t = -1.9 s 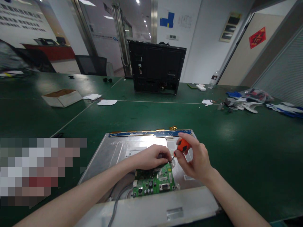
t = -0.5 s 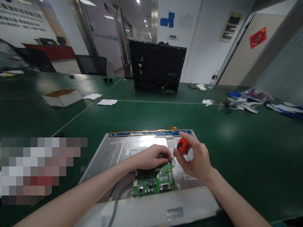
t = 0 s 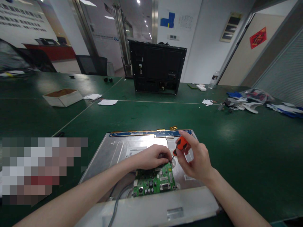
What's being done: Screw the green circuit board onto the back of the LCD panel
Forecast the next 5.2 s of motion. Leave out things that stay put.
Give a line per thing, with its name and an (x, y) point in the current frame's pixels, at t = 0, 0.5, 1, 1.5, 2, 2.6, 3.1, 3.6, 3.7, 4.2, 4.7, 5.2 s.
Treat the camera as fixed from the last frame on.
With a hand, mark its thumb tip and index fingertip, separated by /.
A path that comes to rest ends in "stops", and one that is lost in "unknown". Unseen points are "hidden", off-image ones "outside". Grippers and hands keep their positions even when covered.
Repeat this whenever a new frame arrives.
right hand: (179, 151)/(179, 134) (177, 147)/(178, 134) (178, 148)/(181, 132) (178, 148)/(178, 136) (178, 150)/(185, 137) (181, 151)/(182, 137) (179, 150)/(180, 139) (180, 151)/(182, 139) (179, 152)/(182, 139) (178, 152)/(184, 139) (180, 149)/(179, 135) (178, 149)/(179, 138)

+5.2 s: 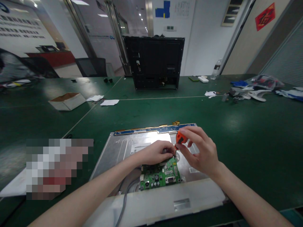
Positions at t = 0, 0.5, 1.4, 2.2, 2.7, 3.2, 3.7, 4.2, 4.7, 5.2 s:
left hand: (173, 156)/(175, 156) (173, 156)/(175, 157) (173, 156)/(176, 157) (173, 156)/(176, 157) (174, 156)/(175, 157) (173, 156)/(175, 157) (172, 156)/(175, 156) (173, 156)/(175, 157) (173, 156)/(175, 157) (167, 156)/(166, 156)

